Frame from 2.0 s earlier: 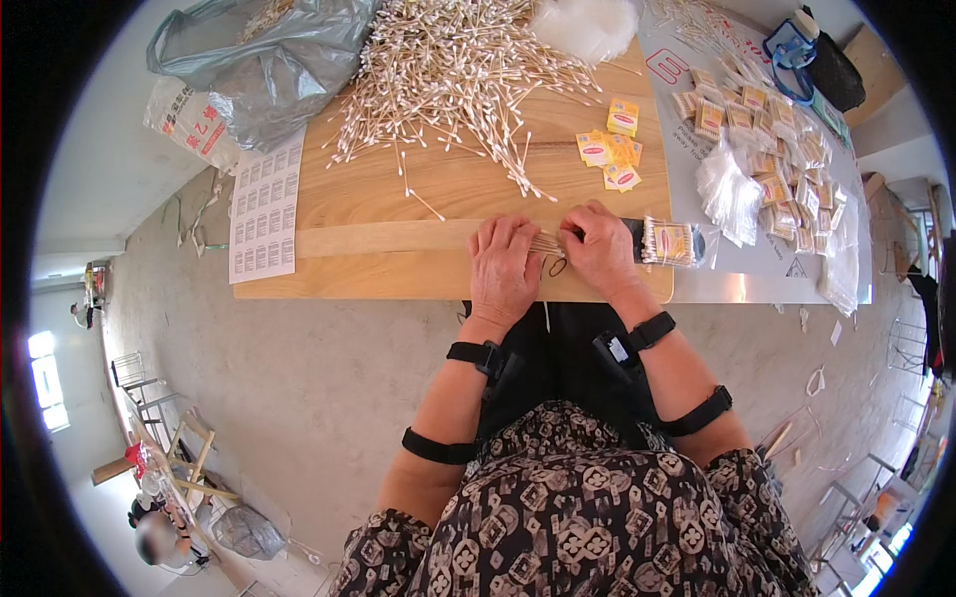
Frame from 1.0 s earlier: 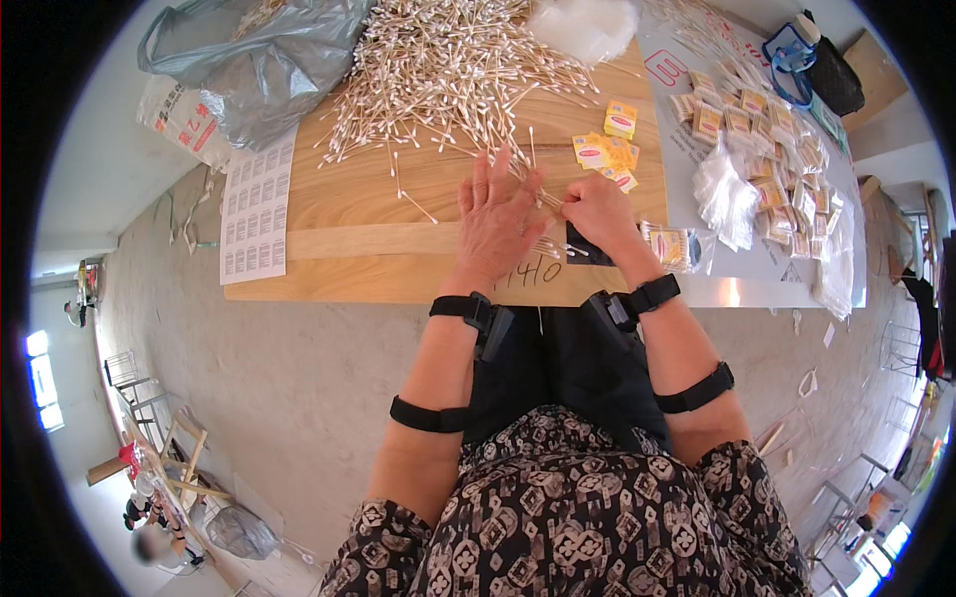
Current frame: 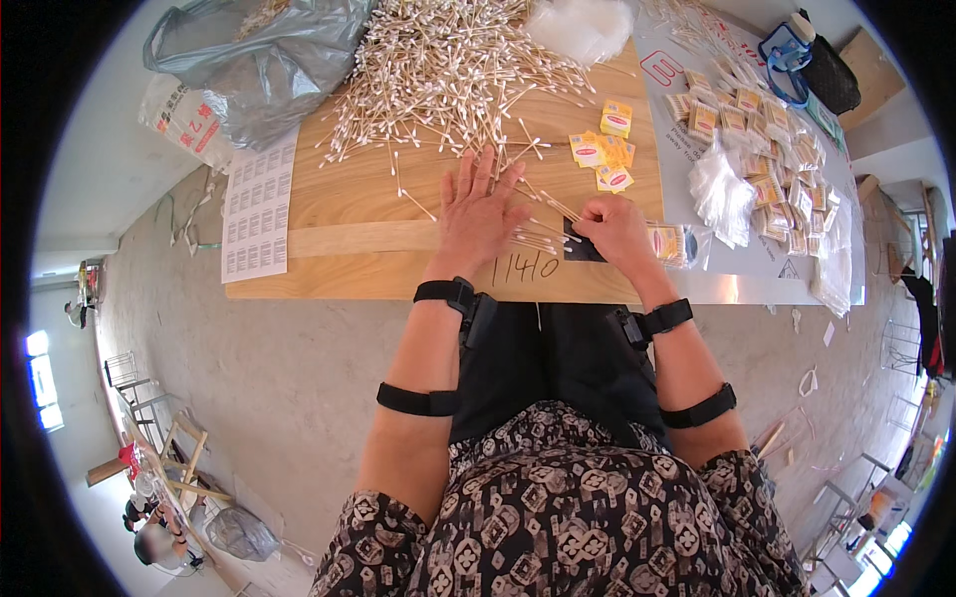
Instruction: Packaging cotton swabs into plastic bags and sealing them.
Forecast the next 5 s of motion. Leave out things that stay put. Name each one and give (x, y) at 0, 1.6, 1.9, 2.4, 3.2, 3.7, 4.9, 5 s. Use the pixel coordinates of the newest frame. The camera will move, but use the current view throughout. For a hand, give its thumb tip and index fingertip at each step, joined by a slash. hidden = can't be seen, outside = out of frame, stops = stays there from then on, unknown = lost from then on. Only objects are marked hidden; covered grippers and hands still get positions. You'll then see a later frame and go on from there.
bunch of cotton swabs: (539, 237) (544, 250) (546, 248) (550, 245) (550, 243) (554, 240) (560, 234) (563, 235)
right hand: (577, 227)/(587, 228) (539, 207)/(540, 206) (570, 174)/(580, 176) (567, 189)/(575, 186) (553, 207)/(559, 206) (562, 213)/(567, 211) (601, 209)/(591, 188) (600, 210)/(588, 189)

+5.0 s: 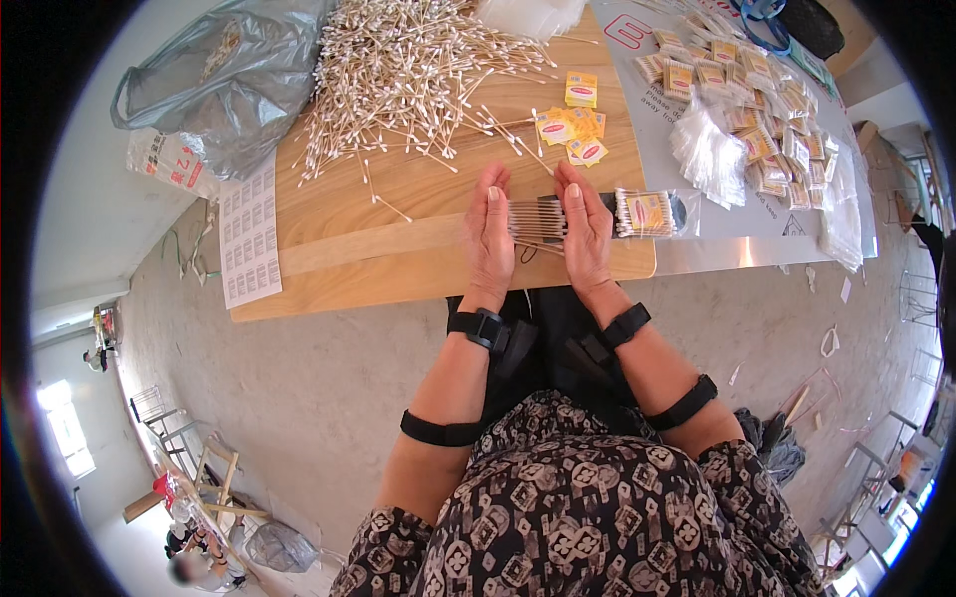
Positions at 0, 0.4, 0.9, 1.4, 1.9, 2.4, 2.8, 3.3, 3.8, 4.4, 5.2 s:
left hand: (489, 185)/(495, 163) (491, 196)/(499, 173) (549, 224)/(516, 174) (561, 253)/(526, 191) (565, 254)/(527, 190) unknown
right hand: (575, 187)/(563, 167) (573, 175)/(566, 158) (596, 181)/(582, 162) (574, 221)/(572, 216) (570, 230)/(568, 228) (570, 225)/(567, 220) (569, 222)/(565, 212) (568, 221)/(565, 213) (566, 219)/(563, 206) (559, 235)/(559, 192) (584, 183)/(575, 162)

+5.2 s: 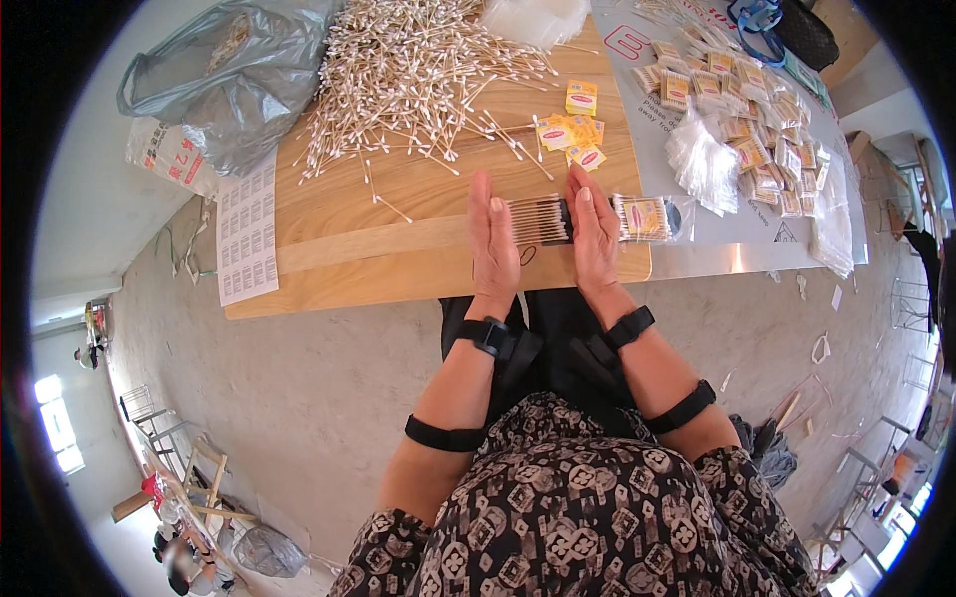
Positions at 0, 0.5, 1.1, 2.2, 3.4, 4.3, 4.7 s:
bunch of cotton swabs: (538, 219) (556, 221) (554, 223) (612, 216) hidden hidden hidden
clear swab bag with yellow label: (644, 218) (644, 218) (644, 218) (642, 216) (646, 218) (671, 214) (669, 215)
left hand: (509, 202)/(486, 171) (552, 236)/(536, 189) (563, 259)/(539, 203) (619, 256)/(601, 199) (591, 208)/(579, 186) (592, 180)/(606, 187) (590, 223)/(590, 226)
right hand: (583, 188)/(574, 168) (572, 233)/(568, 197) (565, 260)/(563, 211) (621, 238)/(636, 191) (673, 212)/(663, 202) (646, 203)/(644, 191) (655, 204)/(649, 193)

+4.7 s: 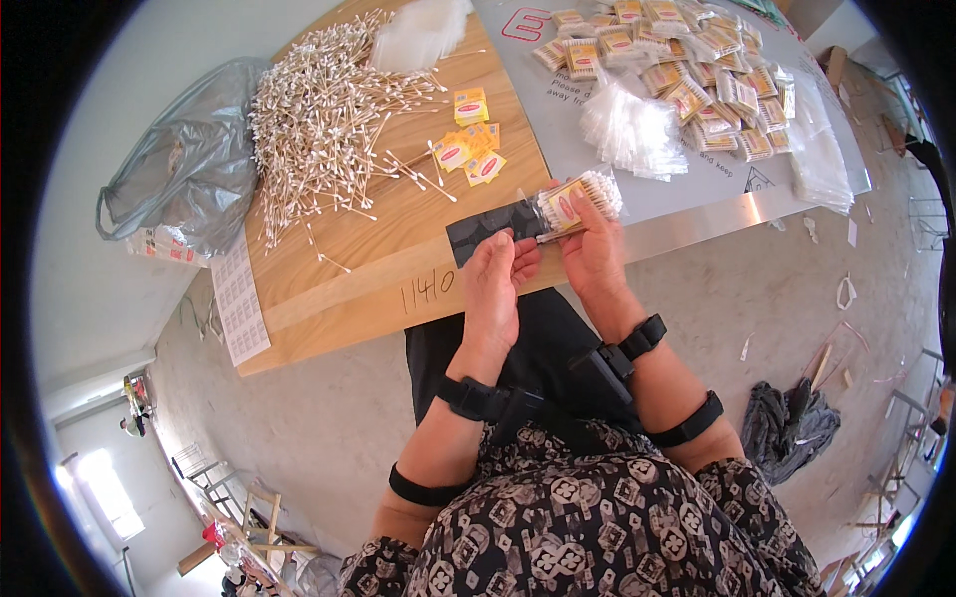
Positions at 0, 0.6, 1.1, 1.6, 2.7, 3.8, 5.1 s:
clear swab bag with yellow label: (578, 203) (580, 201) (583, 202) (585, 201) (647, 216) (492, 255) (489, 270)
left hand: (504, 233)/(515, 232) (511, 210)/(537, 204) (510, 214)/(528, 195) (523, 229)/(530, 206) (563, 241)/(553, 206) (487, 253)/(485, 248) (477, 248)/(475, 244)
right hand: (573, 192)/(569, 180) (569, 192)/(558, 186) (576, 184)/(575, 175) (574, 187)/(576, 175) (651, 192)/(643, 187) (503, 253)/(502, 242) (501, 245)/(506, 242)

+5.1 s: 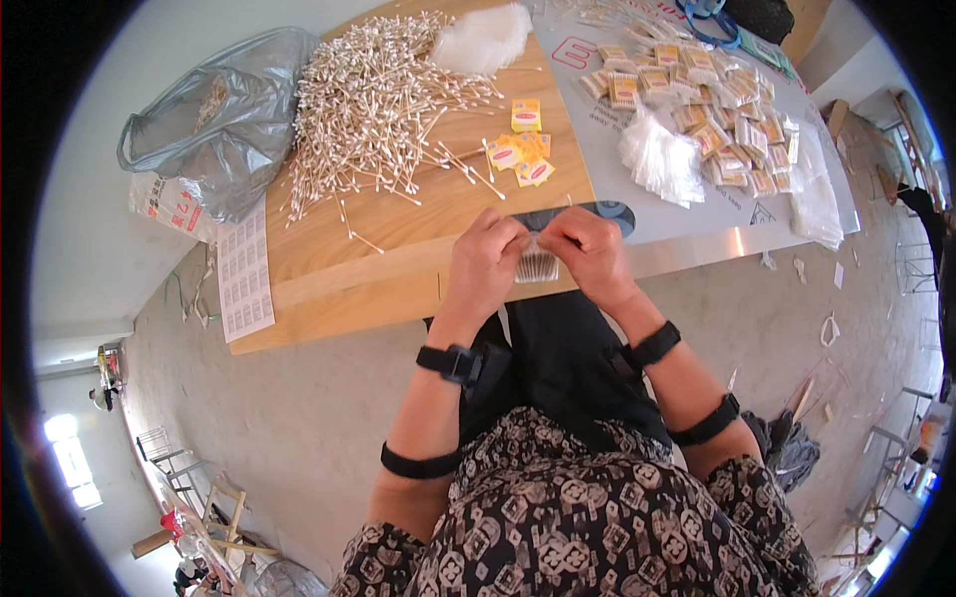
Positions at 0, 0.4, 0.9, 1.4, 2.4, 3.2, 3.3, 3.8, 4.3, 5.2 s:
clear swab bag with yellow label: (536, 261) (538, 265) (535, 260) (534, 261) (528, 260) (522, 253) (524, 253) (512, 252) (493, 245) (545, 238)
left hand: (522, 242)/(522, 238) (531, 256)/(528, 250) (524, 253)/(519, 249) (524, 260)/(521, 255) (521, 257)/(520, 247) (498, 244)/(497, 239) (498, 245)/(497, 239) (498, 248)/(497, 245) (456, 247)/(456, 243) (458, 250)/(458, 243)
right hand: (547, 241)/(551, 238) (547, 256)/(548, 249) (548, 251)/(550, 249) (546, 257)/(545, 254) (540, 254)/(538, 248) (536, 248)/(539, 246) (538, 246)/(539, 245) (517, 249)/(525, 241) (559, 224)/(566, 214) (573, 236)/(576, 235)

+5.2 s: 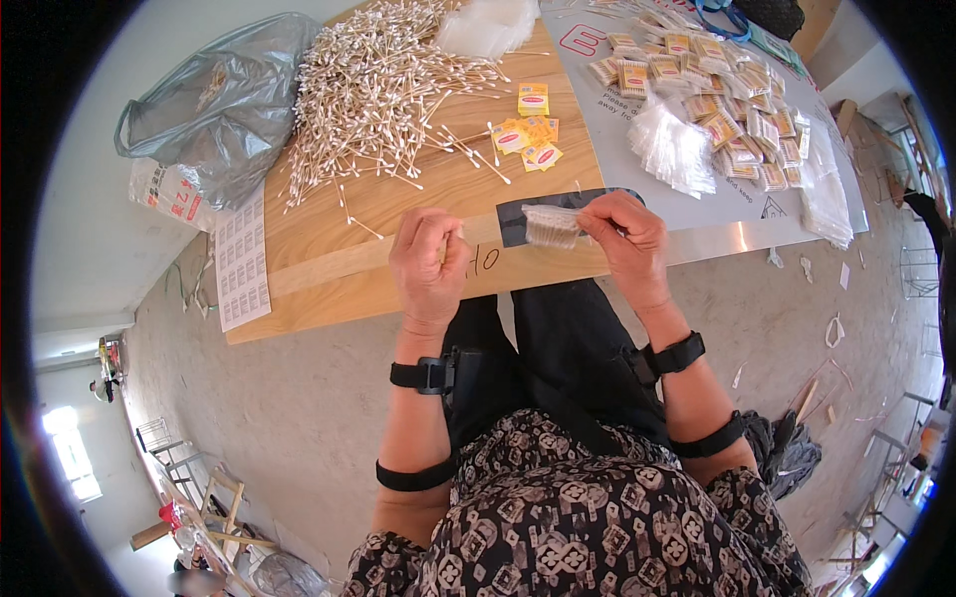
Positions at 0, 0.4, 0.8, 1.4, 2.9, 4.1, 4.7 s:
clear swab bag with yellow label: (551, 225) (539, 231) (553, 240) (558, 259) hidden hidden hidden
empty clear plastic bag: hidden hidden hidden hidden (688, 174) (739, 163) (668, 175)
left hand: (460, 236)/(461, 229) (512, 237)/(531, 265) (538, 269)/(539, 274) (553, 285)/(557, 265) (521, 271)/(511, 276) (527, 269)/(523, 274) (510, 310)/(509, 319)
right hand: (581, 224)/(584, 222) (571, 267)/(560, 257) (560, 282)/(559, 289) (560, 284)/(561, 280) (697, 191)/(690, 177) (749, 164)/(747, 173) (676, 180)/(681, 188)

